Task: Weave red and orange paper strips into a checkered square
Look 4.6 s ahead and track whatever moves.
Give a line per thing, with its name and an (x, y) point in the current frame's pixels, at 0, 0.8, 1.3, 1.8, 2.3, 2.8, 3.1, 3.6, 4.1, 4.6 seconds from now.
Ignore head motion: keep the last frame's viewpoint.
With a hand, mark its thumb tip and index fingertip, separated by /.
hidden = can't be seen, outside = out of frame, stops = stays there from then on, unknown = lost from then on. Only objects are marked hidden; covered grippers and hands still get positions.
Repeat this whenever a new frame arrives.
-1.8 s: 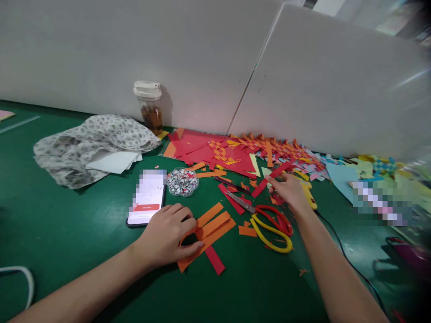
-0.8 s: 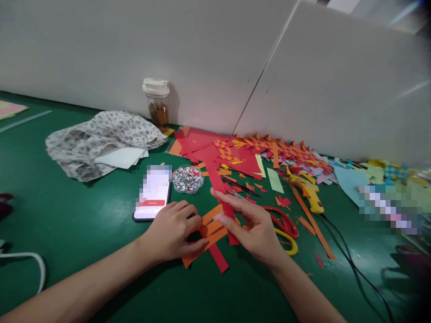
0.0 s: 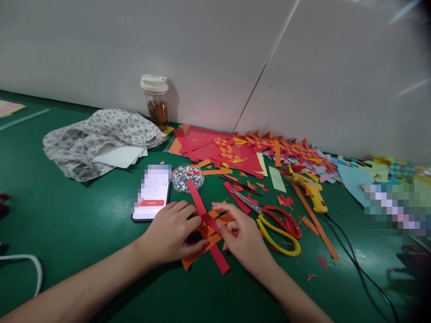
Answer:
orange paper strip: (212, 241) (197, 255) (200, 253) (214, 248) (217, 244) (218, 240) (222, 237) (223, 234) (224, 233) (217, 234)
left hand: (206, 242)/(196, 231) (205, 239)/(199, 230) (205, 232)/(198, 221) (201, 231)/(212, 210) (203, 238)/(212, 219) (198, 231)/(213, 212) (197, 231)/(215, 209) (196, 230)/(211, 205) (196, 229)/(209, 205) (197, 229)/(210, 215)
right hand: (218, 224)/(212, 209) (226, 246)/(204, 232) (224, 243)/(212, 236) (224, 240)/(216, 229) (224, 239)/(215, 229) (225, 244)/(213, 230) (227, 243)/(214, 226) (230, 239)/(219, 216) (234, 236)/(223, 213) (233, 240)/(219, 213)

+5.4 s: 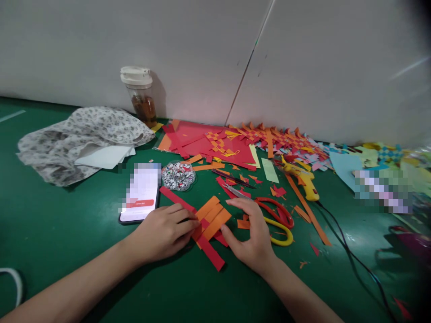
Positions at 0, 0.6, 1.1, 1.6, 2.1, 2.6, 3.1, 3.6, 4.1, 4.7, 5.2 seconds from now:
red and orange woven paper strips: (207, 224) (208, 224) (209, 223) (209, 223) (206, 227) (205, 228) (207, 224) (206, 213) (209, 189) (238, 164) (234, 173)
orange paper strip: (217, 224) (217, 225) (217, 225) (213, 228) (209, 232) (209, 233) (212, 230) (222, 211) (234, 202) (256, 185) (254, 191)
left hand: (191, 230)/(201, 226) (191, 233)/(203, 229) (192, 232)/(204, 229) (192, 232)/(203, 231) (191, 232)/(204, 229) (190, 233)/(203, 230) (189, 229)/(201, 227) (172, 213)/(183, 214) (166, 209)/(177, 202) (167, 212)/(179, 204) (168, 212)/(181, 206)
right hand: (227, 224)/(230, 205) (227, 283)/(212, 250) (220, 220)/(222, 208) (211, 210)/(219, 199) (206, 200)/(216, 204) (205, 201)/(214, 206) (205, 201)/(211, 203) (197, 239)/(197, 238) (211, 203)/(213, 204) (251, 135)/(257, 139) (238, 147)/(248, 151)

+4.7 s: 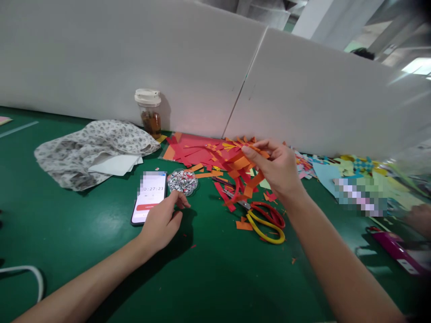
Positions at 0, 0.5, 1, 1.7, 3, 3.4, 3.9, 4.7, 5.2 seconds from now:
red and orange woven paper strips: (237, 170) (234, 178) (239, 183) (216, 213) (198, 201) (201, 203) (202, 202) (203, 210) (205, 212)
orange paper strip: (252, 186) (250, 191) (266, 200) (240, 222) (254, 190) (265, 194) stops
left hand: (176, 214)/(187, 206) (176, 214)/(187, 209) (177, 214)/(188, 209) (189, 203)/(195, 198) (190, 199)/(189, 203) (191, 201)/(191, 204) (193, 202)/(192, 206) (203, 218)/(201, 208) (206, 220)/(201, 209)
right hand: (247, 149)/(251, 152) (237, 158)/(244, 160) (248, 156)/(252, 164) (210, 188)/(216, 190) (265, 150)/(264, 157) (222, 189)/(219, 193) (208, 215)/(204, 209) (208, 226)/(210, 212) (215, 209)/(215, 206)

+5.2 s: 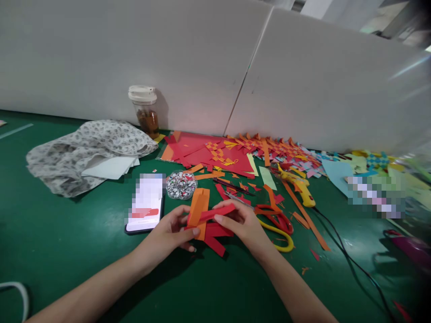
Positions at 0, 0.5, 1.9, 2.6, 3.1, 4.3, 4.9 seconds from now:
red and orange woven paper strips: (203, 220) (199, 213) (202, 222) (201, 225) (198, 224) (196, 218) (194, 216)
orange paper strip: (271, 197) (271, 197) (271, 197) (271, 197) (271, 197) (256, 207) (247, 203)
left hand: (205, 229)/(200, 216) (199, 223)/(196, 205) (196, 216)/(197, 210) (202, 223)/(203, 222) (197, 219)/(199, 213) (195, 216)/(195, 208) (193, 213)/(193, 207)
right hand: (215, 217)/(216, 212) (222, 229)/(217, 205) (215, 220)/(216, 209) (209, 229)/(209, 222) (209, 227)/(206, 224) (253, 217)/(254, 208) (253, 229)/(244, 216)

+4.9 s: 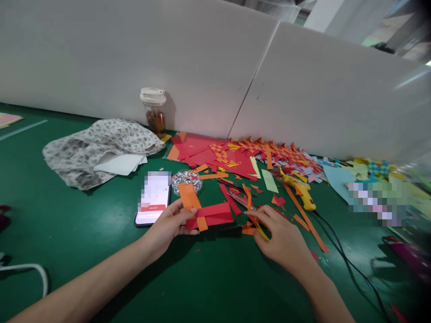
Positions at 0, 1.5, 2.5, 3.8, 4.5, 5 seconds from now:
red and orange woven paper strips: (201, 213) (209, 218) (210, 218) (207, 221) (208, 225) (208, 226)
orange paper strip: (250, 203) (249, 203) (244, 200) (219, 203) stops
left hand: (199, 209)/(200, 204) (201, 215)/(200, 209) (200, 217)/(201, 210) (205, 218)/(206, 211) (208, 223)/(210, 212) (208, 224)/(209, 214)
right hand: (255, 228)/(246, 216) (243, 220)/(242, 227) (240, 221)/(239, 227) (231, 214)/(231, 202) (240, 206)/(231, 213) (221, 217)/(222, 215)

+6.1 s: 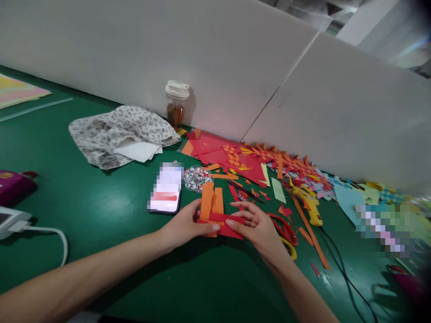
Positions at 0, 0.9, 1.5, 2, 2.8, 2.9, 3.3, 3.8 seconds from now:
red and orange woven paper strips: (215, 215) (221, 212) (233, 207) (219, 217) (218, 220) (219, 221) (229, 209) (233, 223)
orange paper strip: (218, 201) (227, 200) (244, 198) (222, 202) (220, 203) (220, 204) (235, 197) (239, 209)
left hand: (220, 227)/(216, 206) (223, 227)/(222, 213) (236, 225)/(230, 203) (231, 213)/(227, 211) (228, 213)/(226, 212) (228, 213)/(226, 211) (234, 224)/(231, 212) (231, 224)/(225, 232)
right hand: (229, 221)/(233, 206) (234, 221)/(234, 216) (244, 218)/(243, 216) (235, 226)/(234, 217) (229, 230)/(232, 227) (229, 231)/(232, 229) (236, 220)/(240, 221) (254, 209)/(251, 204)

